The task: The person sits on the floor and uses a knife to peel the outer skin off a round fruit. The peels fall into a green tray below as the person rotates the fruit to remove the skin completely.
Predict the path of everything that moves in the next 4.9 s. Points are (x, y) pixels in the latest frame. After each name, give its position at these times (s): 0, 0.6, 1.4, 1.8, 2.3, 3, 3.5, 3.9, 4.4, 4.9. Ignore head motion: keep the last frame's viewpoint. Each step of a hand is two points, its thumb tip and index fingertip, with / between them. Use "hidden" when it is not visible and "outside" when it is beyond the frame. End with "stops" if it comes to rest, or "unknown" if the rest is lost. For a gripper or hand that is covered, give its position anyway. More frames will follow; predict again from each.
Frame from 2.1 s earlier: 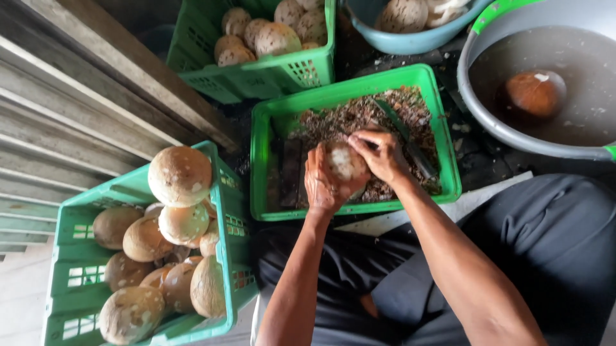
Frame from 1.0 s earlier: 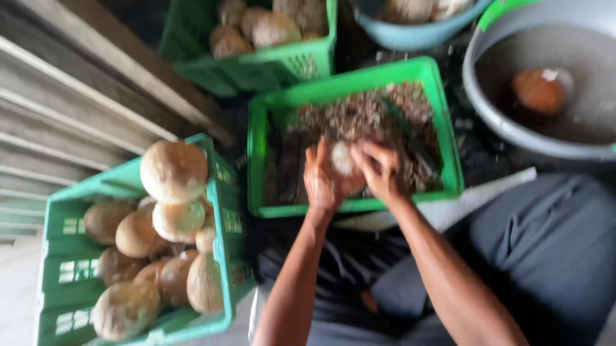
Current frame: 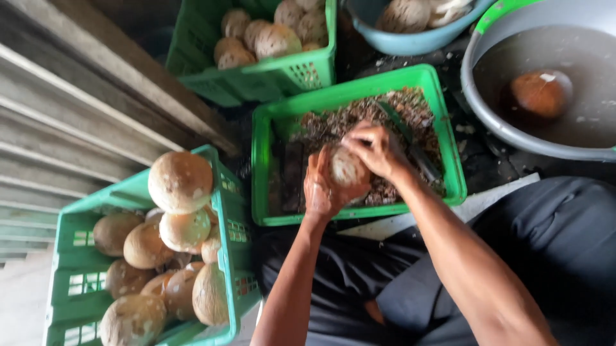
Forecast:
small black peeling knife: (354, 140) (355, 152) (360, 138) (347, 137) (344, 154) (374, 145) (352, 144) (368, 142) (339, 156) (347, 147)
left hand: (365, 186)/(333, 143) (359, 183)/(327, 148) (369, 187)/(332, 143) (369, 191)/(331, 146) (370, 195)/(332, 151) (366, 186)/(322, 142) (372, 187)/(332, 153) (374, 193)/(329, 141) (368, 176)/(331, 156) (367, 167)/(325, 148)
right hand: (341, 141)/(344, 138) (348, 156)/(349, 154) (355, 138)/(362, 136) (345, 139)/(344, 141) (351, 158)/(351, 158) (365, 147)/(368, 146) (351, 146)/(355, 137) (363, 148)/(373, 145) (351, 161)/(349, 158) (348, 151)/(350, 146)

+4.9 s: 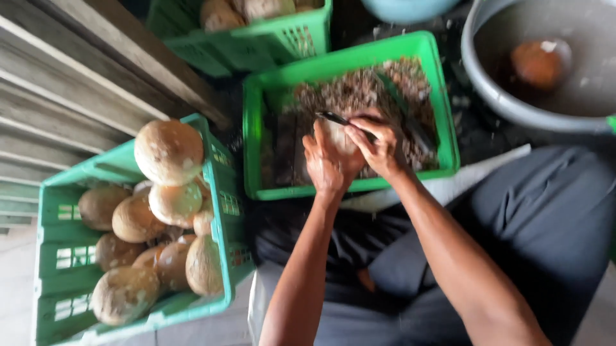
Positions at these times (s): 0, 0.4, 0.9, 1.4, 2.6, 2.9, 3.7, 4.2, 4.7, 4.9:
small black peeling knife: (345, 122) (356, 129) (346, 115) (339, 126) (352, 120) (344, 115) (356, 119) (336, 129) (341, 132) (359, 113)
left hand: (363, 144)/(322, 124) (367, 166)/(323, 117) (365, 170)/(329, 119) (367, 167)/(330, 128) (361, 166)/(323, 119) (364, 169)/(330, 120) (363, 144)/(304, 127) (369, 168)/(335, 137) (370, 164)/(330, 134) (371, 159)/(323, 126)
right hand: (346, 127)/(347, 121) (358, 136)/(358, 132) (345, 118)/(344, 120) (330, 129)/(329, 131) (349, 127)/(349, 126) (348, 119)/(347, 123) (355, 124)/(356, 121) (336, 132)/(336, 132) (342, 136)/(342, 133) (361, 124)/(361, 121)

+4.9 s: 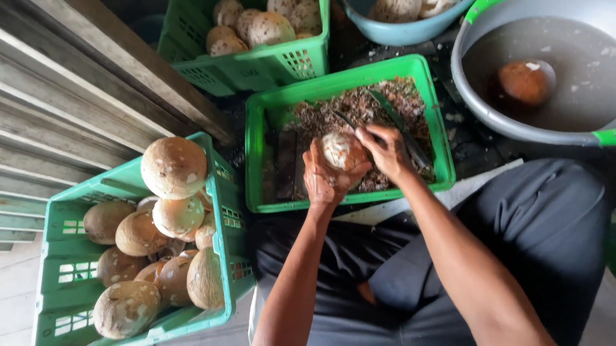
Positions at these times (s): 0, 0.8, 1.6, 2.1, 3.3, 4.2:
small black peeling knife: (355, 128) (346, 130) (353, 133) (335, 138) (319, 166) (347, 127)
left hand: (368, 172)/(321, 141) (361, 164)/(323, 141) (363, 178)/(324, 137) (363, 183)/(331, 151) (353, 175)/(321, 140) (357, 177)/(327, 140)
right hand: (357, 138)/(357, 136) (347, 134)/(347, 132) (352, 138)/(354, 139) (330, 144)/(333, 143) (329, 169)/(328, 164) (345, 130)/(348, 127)

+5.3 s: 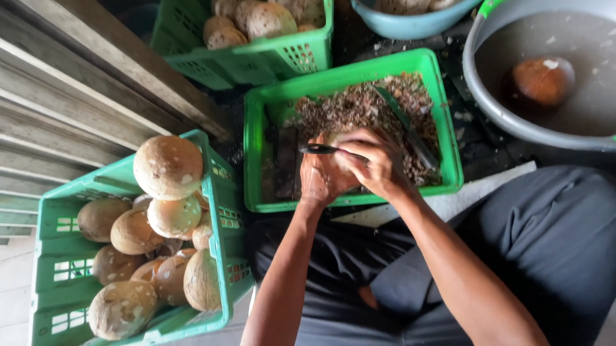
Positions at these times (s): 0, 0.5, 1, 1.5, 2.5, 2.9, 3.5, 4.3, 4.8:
partly peeled round coconut: (340, 157) (342, 159) (344, 153) (341, 153) (347, 151) (347, 154) (348, 155) (348, 146) (346, 140)
small black peeling knife: (331, 150) (330, 149) (337, 143) (349, 134) (356, 130) (353, 129) (368, 132) (380, 100) (368, 105)
left hand: (364, 175)/(328, 129) (371, 176)/(337, 136) (368, 177)/(333, 144) (366, 174)/(327, 138) (367, 176)/(331, 132) (366, 179)/(334, 130) (363, 181)/(331, 130) (367, 173)/(334, 119) (359, 167)/(321, 113)
right hand: (336, 153)/(335, 149) (336, 151)/(332, 148) (338, 144)/(337, 141) (348, 140)/(348, 140) (354, 135)/(354, 132) (344, 131)/(344, 132) (365, 134)/(364, 133) (377, 104)/(373, 103) (371, 106)/(363, 108)

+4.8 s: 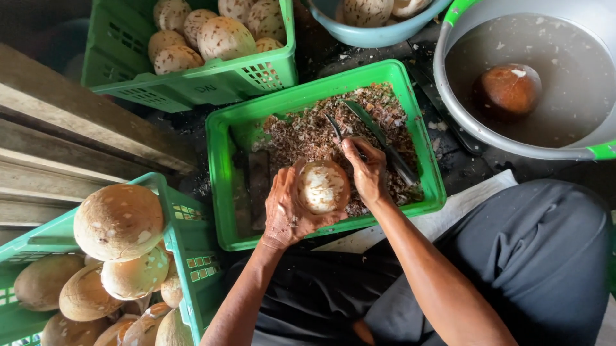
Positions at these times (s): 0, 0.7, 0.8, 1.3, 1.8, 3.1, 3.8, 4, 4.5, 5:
small black peeling knife: (341, 137) (338, 138) (340, 138) (337, 139) (351, 134) (316, 163) (306, 180) (310, 164) (316, 155) (324, 156)
left hand: (341, 216)/(291, 159) (346, 220)/(304, 151) (346, 225)/(301, 150) (344, 216)/(302, 155) (342, 220)/(289, 151) (339, 212)/(302, 163) (346, 208)/(302, 168) (350, 208)/(300, 167) (345, 208)/(294, 167) (346, 208)/(290, 170)
right hand: (344, 139)/(335, 140) (343, 141)/(334, 144) (341, 142)/(333, 144) (339, 141)/(331, 146) (354, 139)/(346, 142) (320, 171)/(319, 166) (319, 185)/(314, 179) (308, 166)/(307, 165) (317, 166)/(316, 159) (324, 164)/(323, 160)

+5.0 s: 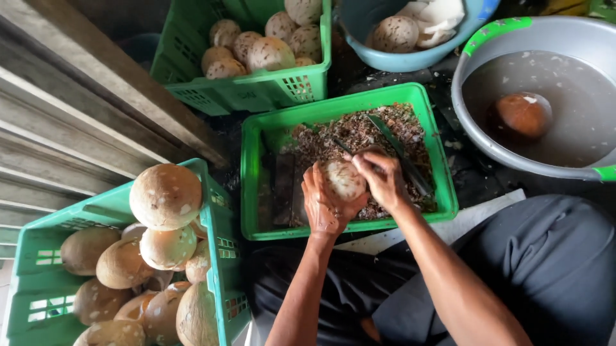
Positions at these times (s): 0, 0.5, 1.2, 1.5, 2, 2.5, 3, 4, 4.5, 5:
small black peeling knife: (351, 154) (366, 155) (315, 180) (325, 160) (347, 158) (347, 164) (320, 167) (351, 163) (358, 155) (379, 150)
left hand: (366, 202)/(321, 163) (363, 209)/(327, 163) (370, 197)/(324, 160) (366, 196)/(327, 163) (369, 200)/(323, 168) (371, 196)/(323, 164) (368, 199)/(329, 169) (372, 202)/(333, 161) (369, 195)/(330, 164) (379, 205)/(327, 152)
right hand: (351, 160)/(350, 158) (367, 161)/(361, 163) (325, 178)/(325, 177) (332, 164)/(331, 161) (351, 160)/(350, 159) (346, 167)/(345, 165) (332, 168)/(330, 164) (346, 164)/(345, 159) (354, 161)/(355, 159) (377, 155)/(373, 152)

